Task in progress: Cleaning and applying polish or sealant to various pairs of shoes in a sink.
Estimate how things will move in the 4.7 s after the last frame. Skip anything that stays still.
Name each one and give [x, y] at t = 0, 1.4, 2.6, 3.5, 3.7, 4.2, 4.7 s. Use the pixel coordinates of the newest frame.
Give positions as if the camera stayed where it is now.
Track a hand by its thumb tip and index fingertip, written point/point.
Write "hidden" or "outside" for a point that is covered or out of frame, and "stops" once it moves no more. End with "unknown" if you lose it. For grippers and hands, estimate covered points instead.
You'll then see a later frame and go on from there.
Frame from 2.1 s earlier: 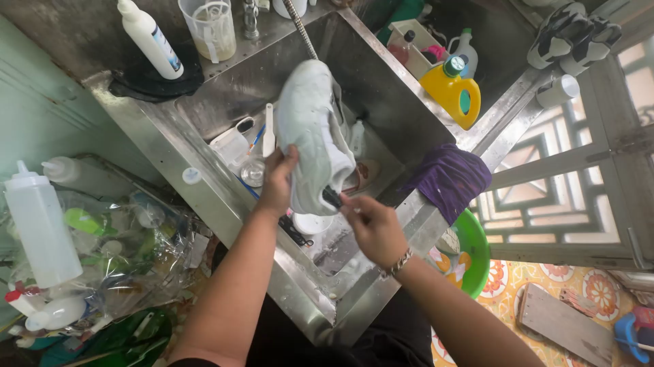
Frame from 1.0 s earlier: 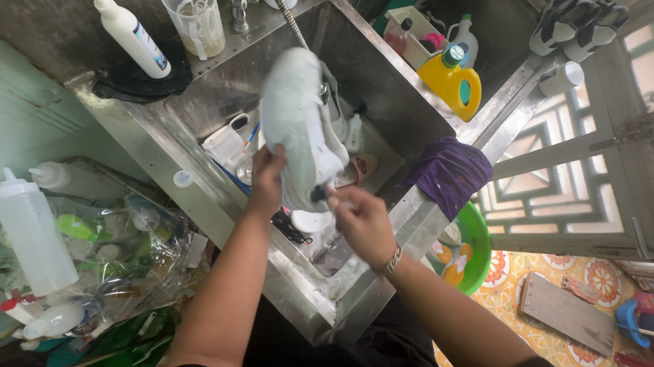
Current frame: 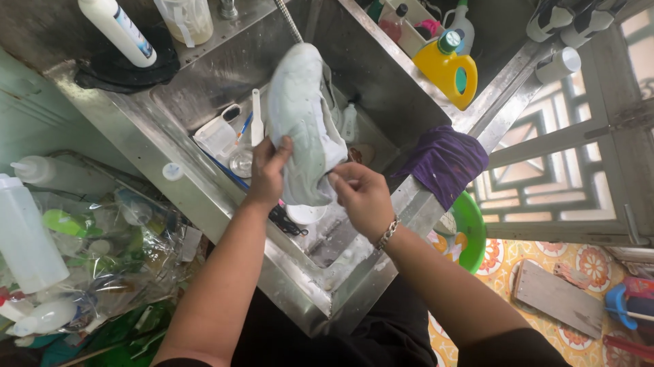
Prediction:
white sneaker: [305, 124] [260, 119] [313, 103] [311, 99] [311, 107] [327, 93] [328, 92]
black scrub brush: [327, 181] [347, 190] [345, 162] stops
left hand: [286, 138]/[296, 130] [234, 132]/[261, 122] [298, 104]/[289, 107] [292, 114]/[287, 107] [300, 113]/[301, 116] [302, 106]/[298, 111] [331, 108]/[324, 103]
right hand: [332, 178]/[330, 176] [366, 189]/[358, 186] [308, 112]/[308, 104] [311, 103]/[316, 91] [308, 105]/[315, 91] [319, 90]/[332, 78] [321, 88]/[331, 82]

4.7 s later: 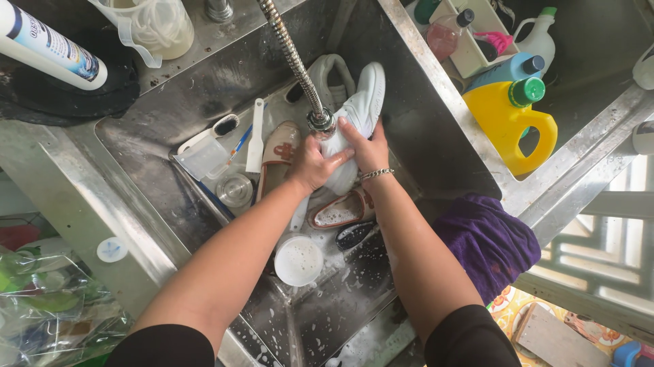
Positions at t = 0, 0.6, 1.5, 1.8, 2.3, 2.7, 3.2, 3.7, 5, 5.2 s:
left hand: [352, 151]/[345, 137] [346, 126]/[344, 130] [348, 126]/[342, 140] [345, 122]/[339, 127] [350, 123]/[327, 127] [352, 129]/[339, 136] [349, 125]/[340, 131] [352, 129]/[340, 134] [355, 144]/[350, 132] [355, 160]/[354, 135]
right hand: [344, 121]/[361, 108] [343, 122]/[355, 117] [350, 119]/[366, 109] [347, 123]/[367, 112] [350, 124]/[366, 114] [350, 121]/[365, 114] [349, 120]/[367, 111] [349, 122]/[365, 113] [356, 118]/[368, 115] [357, 118]/[360, 126]

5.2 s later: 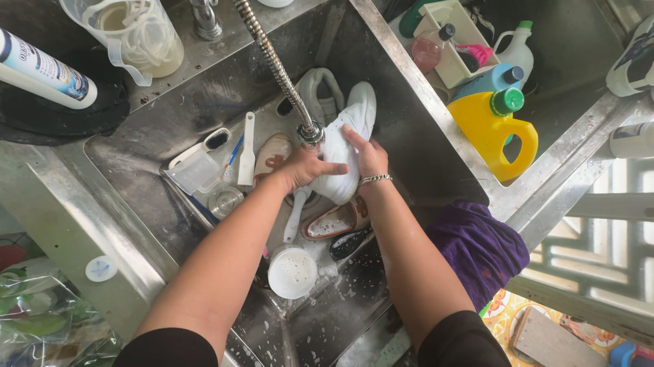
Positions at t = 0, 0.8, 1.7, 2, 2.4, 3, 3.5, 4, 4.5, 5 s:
white sneaker: [343, 141] [345, 140] [345, 133] [347, 136] [333, 138] [321, 164] [322, 168] [321, 168] [334, 145] [351, 132]
left hand: [347, 168]/[345, 144] [354, 159]/[348, 139] [352, 150]/[345, 138] [354, 149]/[334, 147] [352, 183]/[322, 181] [320, 158]/[303, 150] [321, 160]/[298, 141] [295, 162]/[301, 134] [318, 164]/[323, 144] [315, 155]/[319, 156]
right hand: [348, 128]/[351, 135] [348, 129]/[345, 138] [349, 127]/[350, 131] [353, 123]/[349, 138] [332, 143]/[331, 145] [324, 173]/[320, 164] [314, 177]/[311, 165] [326, 178]/[326, 163] [337, 159]/[341, 147] [345, 149]/[351, 138]

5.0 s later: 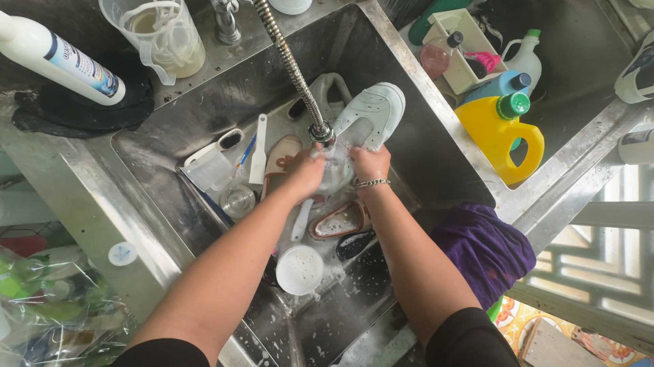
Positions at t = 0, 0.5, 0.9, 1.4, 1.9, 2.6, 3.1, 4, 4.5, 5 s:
white sneaker: [358, 133] [362, 133] [362, 134] [367, 132] [380, 135] [412, 128] [389, 153] [368, 172] [363, 168] [356, 171]
flexible metal faucet sprayer: [321, 131] [321, 131] [321, 131] [321, 131] [321, 131] [321, 131] [333, 130] [342, 140] [348, 136] [345, 134]
left hand: [322, 154]/[326, 156] [333, 150]/[336, 149] [319, 155]/[325, 151] [331, 170]/[312, 162] [327, 172]/[322, 163] [331, 154]/[334, 139] [321, 134]/[330, 125] [351, 159]/[337, 132] [360, 155]/[344, 131] [357, 152]/[340, 128]
right hand: [352, 150]/[358, 139] [352, 146]/[364, 138] [355, 147]/[367, 140] [350, 141]/[366, 134] [365, 139]/[384, 137] [395, 130]/[410, 119] [392, 136]/[415, 129] [357, 183]/[372, 161] [365, 179]/[363, 160] [368, 182]/[360, 164]

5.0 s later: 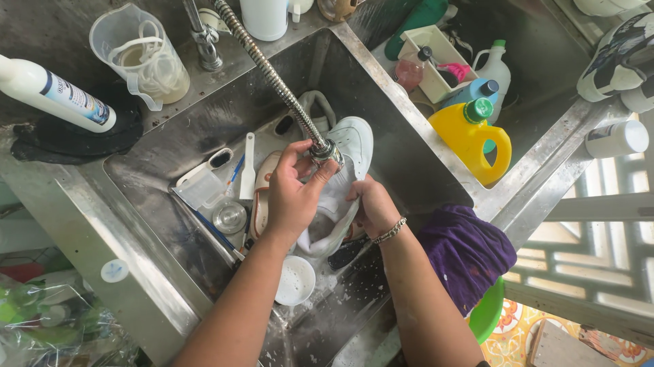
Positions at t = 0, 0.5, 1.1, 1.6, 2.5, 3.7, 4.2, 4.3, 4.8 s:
right hand: [351, 193]/[343, 176] [353, 194]/[342, 177] [349, 196]/[338, 177] [348, 193]/[338, 170] [353, 186]/[343, 168] [356, 183]/[349, 161] [356, 182]/[345, 182] [357, 182]/[349, 183] [345, 183]/[345, 168]

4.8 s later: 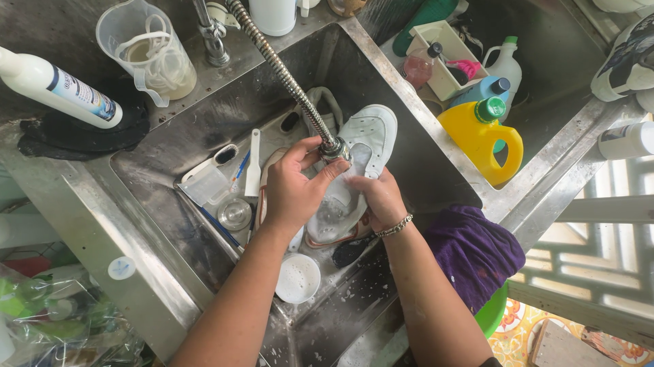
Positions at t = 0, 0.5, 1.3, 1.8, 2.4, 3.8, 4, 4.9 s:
white sneaker: [353, 171] [345, 181] [346, 172] [343, 168] [350, 158] [401, 156] [398, 158] [410, 186]
left hand: [345, 165]/[328, 141] [345, 163]/[328, 142] [330, 163]/[322, 136] [322, 171]/[320, 138] [307, 167]/[308, 175] [350, 193]/[348, 185] [325, 178]/[335, 187] [252, 70]/[248, 73]
right hand: [352, 179]/[352, 163] [344, 189]/[344, 174] [346, 176]/[344, 169] [339, 177]/[339, 169] [347, 168]/[358, 162] [395, 161]/[394, 153] [401, 160]/[392, 156] [399, 167]/[417, 159]

